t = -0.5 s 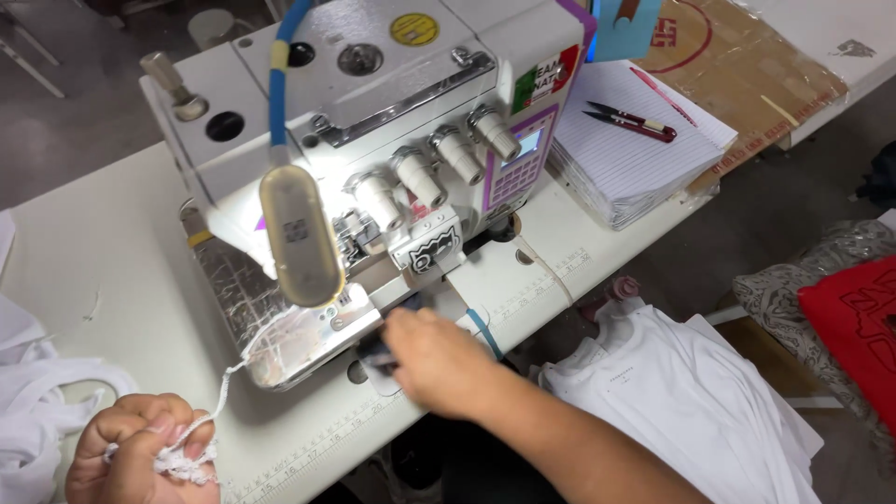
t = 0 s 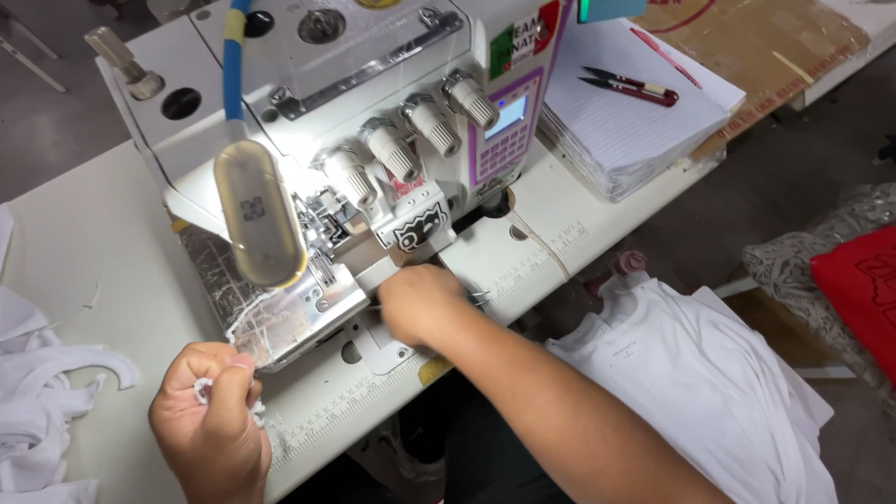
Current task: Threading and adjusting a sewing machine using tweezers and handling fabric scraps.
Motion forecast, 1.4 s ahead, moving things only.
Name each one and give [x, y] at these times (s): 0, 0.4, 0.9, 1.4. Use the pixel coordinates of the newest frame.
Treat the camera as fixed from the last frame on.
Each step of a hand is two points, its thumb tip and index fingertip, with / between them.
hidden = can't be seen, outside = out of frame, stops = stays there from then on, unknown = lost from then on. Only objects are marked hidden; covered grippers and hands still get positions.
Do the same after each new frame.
dark blue cloth: [379, 335] [380, 337] [429, 259] [415, 291]
white fabric scrap strip: [207, 391] [228, 376] [247, 369] [250, 372]
left hand: [245, 363]/[229, 400] [257, 346]/[242, 371] [262, 349]/[253, 358] [264, 348]/[255, 356]
right hand: [403, 311]/[399, 314] [394, 373]/[383, 368] [486, 268]/[439, 239] [430, 291]/[426, 265]

